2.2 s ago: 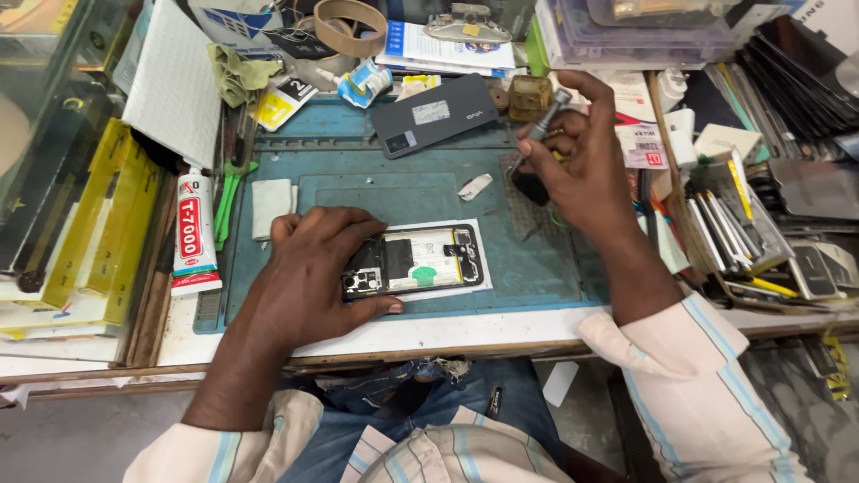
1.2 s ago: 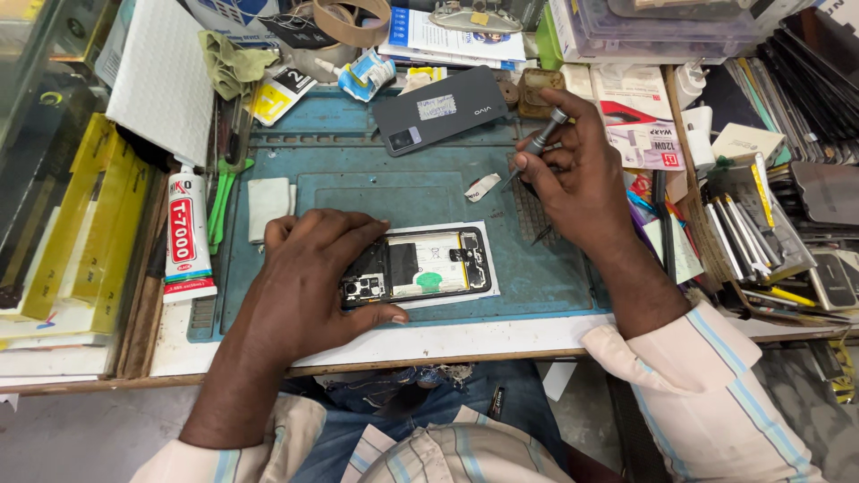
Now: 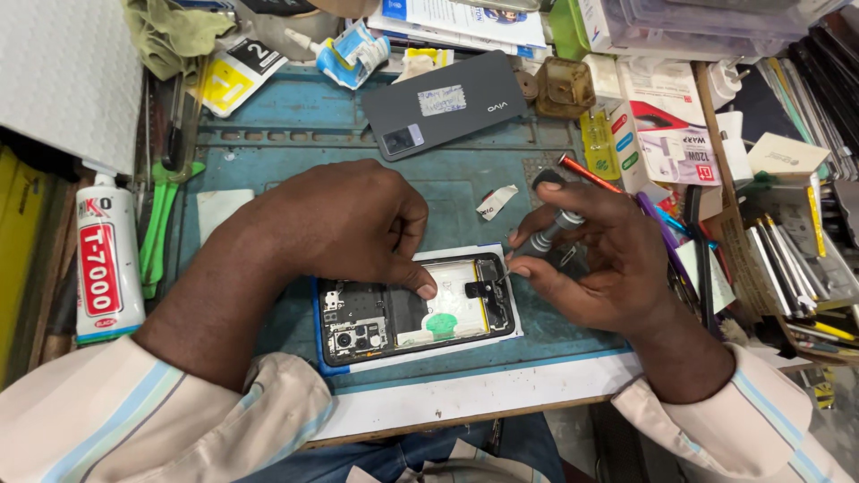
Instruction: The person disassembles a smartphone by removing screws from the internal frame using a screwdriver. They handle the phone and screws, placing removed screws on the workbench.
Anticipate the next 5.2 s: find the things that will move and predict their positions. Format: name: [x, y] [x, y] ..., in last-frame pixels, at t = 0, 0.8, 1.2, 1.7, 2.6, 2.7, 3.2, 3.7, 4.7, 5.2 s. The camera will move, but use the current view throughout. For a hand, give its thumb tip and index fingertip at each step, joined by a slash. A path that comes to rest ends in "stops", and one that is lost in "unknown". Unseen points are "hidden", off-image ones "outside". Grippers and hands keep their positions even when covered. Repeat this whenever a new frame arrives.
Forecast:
grey precision screwdriver: [542, 240] [558, 248] [560, 250] [560, 256] [570, 272] [569, 273] [566, 272] [566, 274] stops
opened smartphone with exposed battery: [416, 307] [430, 319] [434, 320] [435, 320] [440, 323] [440, 322] [440, 322] [440, 325] [439, 332] [439, 332]
left hand: [429, 301]/[392, 260] [441, 311]/[405, 274] [444, 311]/[408, 273] [444, 311]/[408, 273] [446, 313]/[409, 277] [446, 313]/[411, 277] [446, 313]/[408, 275] [446, 315]/[406, 279] stops
right hand: [520, 270]/[551, 189] [532, 273]/[560, 199] [534, 276]/[558, 199] [537, 294]/[561, 215] [556, 313]/[563, 239] [555, 302]/[563, 241] [561, 293]/[565, 235] [558, 302]/[563, 236] [549, 309]/[555, 238] [541, 311]/[554, 241]

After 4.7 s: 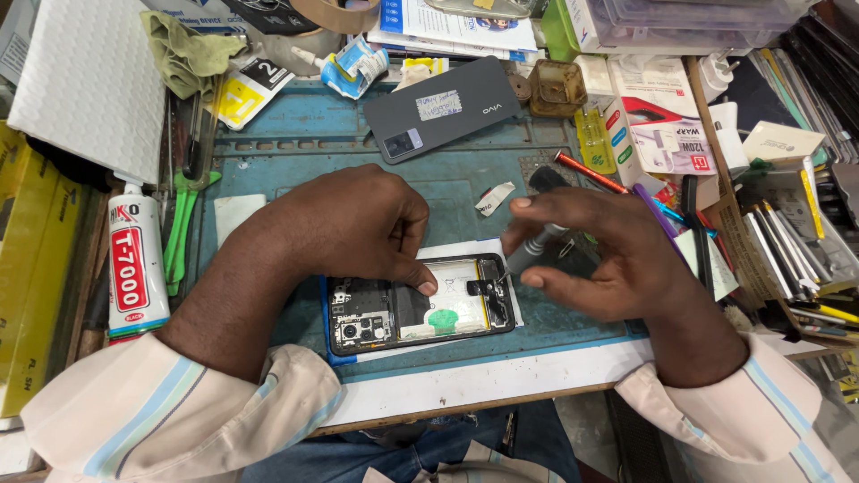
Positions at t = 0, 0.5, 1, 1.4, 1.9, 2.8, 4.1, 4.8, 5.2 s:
grey precision screwdriver: [533, 247] [533, 251] [579, 189] [578, 178] [559, 195] [543, 210] [581, 190] [591, 193] [598, 191]
left hand: [431, 298]/[392, 266] [429, 297]/[393, 265] [429, 295]/[393, 263] [434, 297]/[394, 260] [433, 294]/[393, 259] [472, 264]/[466, 245] [487, 223]/[485, 219] [492, 220]/[485, 229] [496, 214]/[493, 230]
right hand: [524, 282]/[519, 210] [517, 283]/[516, 212] [556, 209]/[598, 122] [561, 192]/[591, 106] [540, 212]/[553, 131] [523, 231]/[560, 150] [566, 207]/[615, 153] [577, 210]/[624, 156] [583, 212]/[630, 153]

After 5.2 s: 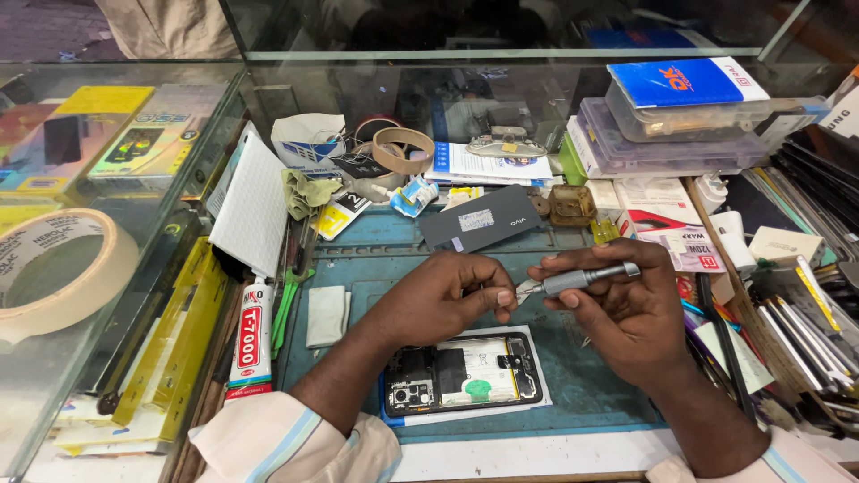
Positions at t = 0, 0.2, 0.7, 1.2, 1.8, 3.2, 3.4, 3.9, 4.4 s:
grey precision screwdriver: [580, 279] [580, 282] [581, 285] [584, 282] [583, 285] [588, 287] [588, 289] [577, 285] [542, 298]
left hand: [506, 297]/[506, 310] [514, 307]/[512, 315] [521, 320]/[519, 317] [502, 324]/[498, 312] [480, 326]/[474, 307] [422, 228]/[376, 125] [381, 247]/[415, 197] [472, 328]/[438, 298] [451, 369]/[430, 328]
right hand: [573, 295]/[596, 251] [569, 299]/[597, 252] [570, 302]/[597, 246] [573, 297]/[603, 241] [570, 299]/[595, 241] [574, 304]/[599, 247] [575, 306]/[600, 248] [562, 302]/[582, 251] [532, 313]/[538, 259]

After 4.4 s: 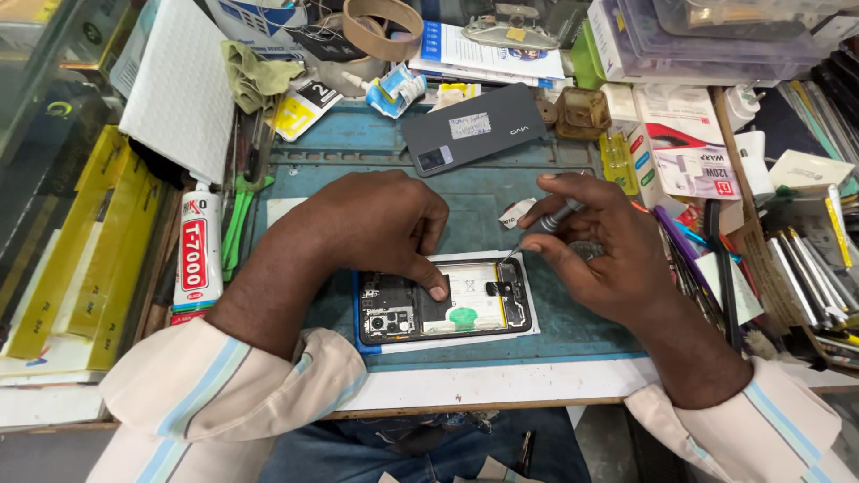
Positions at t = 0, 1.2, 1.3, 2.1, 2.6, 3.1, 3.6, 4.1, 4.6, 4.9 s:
grey precision screwdriver: [546, 224] [586, 216] [587, 218] [583, 231] [576, 233] [550, 243] [536, 230] stops
left hand: [435, 301]/[411, 255] [451, 348]/[469, 233] [450, 348]/[466, 236] [451, 354]/[470, 239] [450, 352]/[471, 237] [451, 356]/[466, 239] [450, 358]/[459, 251] [449, 356]/[454, 257] stops
right hand: [531, 241]/[548, 177] [560, 229]/[600, 168] [561, 232]/[601, 172] [557, 245]/[588, 186] [551, 248]/[579, 191] [536, 264]/[541, 212] [528, 247]/[527, 178] [526, 251]/[525, 175] [526, 251]/[529, 179] [522, 246]/[517, 177]

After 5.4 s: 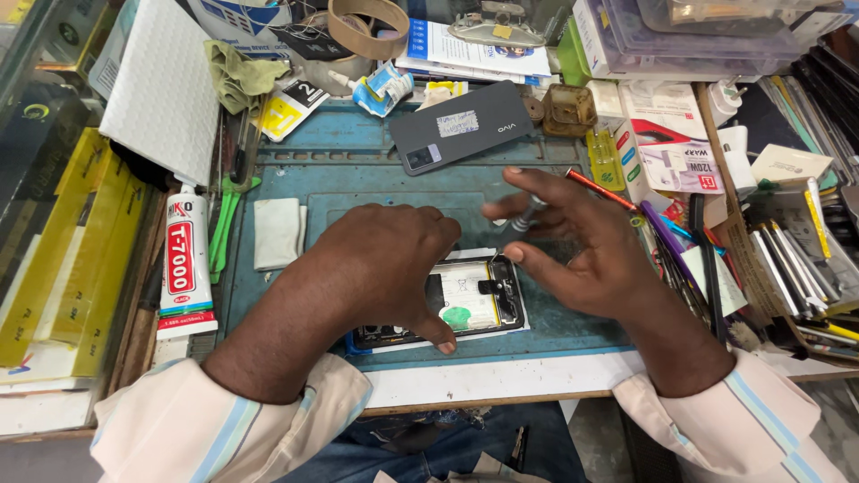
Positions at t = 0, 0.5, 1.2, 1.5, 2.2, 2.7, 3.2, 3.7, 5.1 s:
grey precision screwdriver: [519, 224] [520, 226] [580, 181] [560, 188] [565, 191] [558, 195] [547, 197] [542, 202] [522, 224]
opened smartphone with exposed battery: [435, 302] [436, 302] [438, 298] [437, 298] [435, 297] [425, 295] [426, 297] [422, 295] [406, 288]
left hand: [437, 354]/[441, 255] [439, 353]/[443, 255] [457, 362]/[485, 273] [458, 352]/[486, 276] [448, 352]/[478, 269] [438, 353]/[468, 263] [437, 353]/[447, 267] [431, 348]/[444, 259] [418, 347]/[432, 260]
right hand: [511, 247]/[510, 172] [510, 247]/[511, 175] [561, 193]/[596, 116] [543, 200]/[565, 131] [554, 206]/[577, 128] [556, 208]/[574, 120] [547, 206]/[561, 135] [538, 214]/[547, 140] [521, 239]/[519, 183]

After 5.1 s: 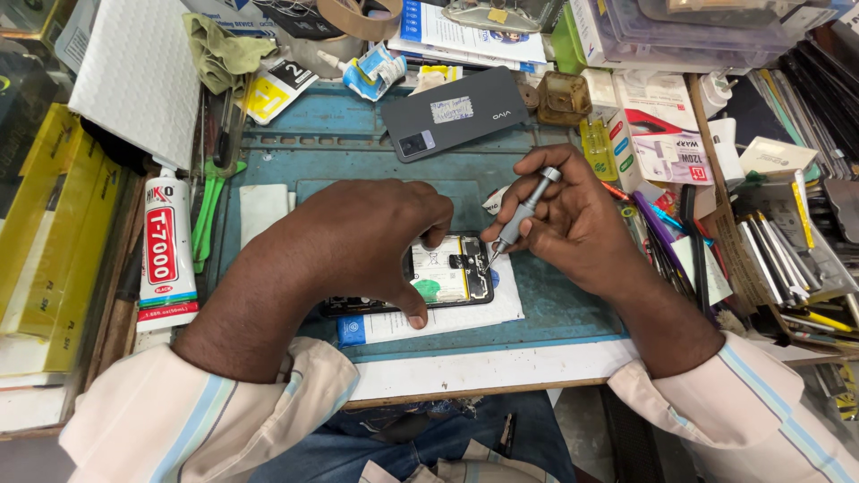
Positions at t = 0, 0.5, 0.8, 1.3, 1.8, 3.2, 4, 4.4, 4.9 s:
grey precision screwdriver: [523, 211] [523, 210] [524, 211] [523, 212] [517, 216] [564, 218] [529, 235] [527, 238] [520, 253]
left hand: [419, 335]/[433, 246] [418, 333]/[432, 246] [420, 333]/[431, 247] [419, 335]/[433, 248] [417, 336]/[429, 250] [421, 338]/[453, 239] [423, 335]/[441, 245] stops
right hand: [522, 226]/[521, 168] [525, 225]/[519, 168] [525, 226]/[522, 169] [522, 228]/[519, 170] [507, 233]/[514, 167] [535, 233]/[581, 170] [504, 263]/[520, 194] [502, 264]/[520, 195] [501, 286]/[516, 218]

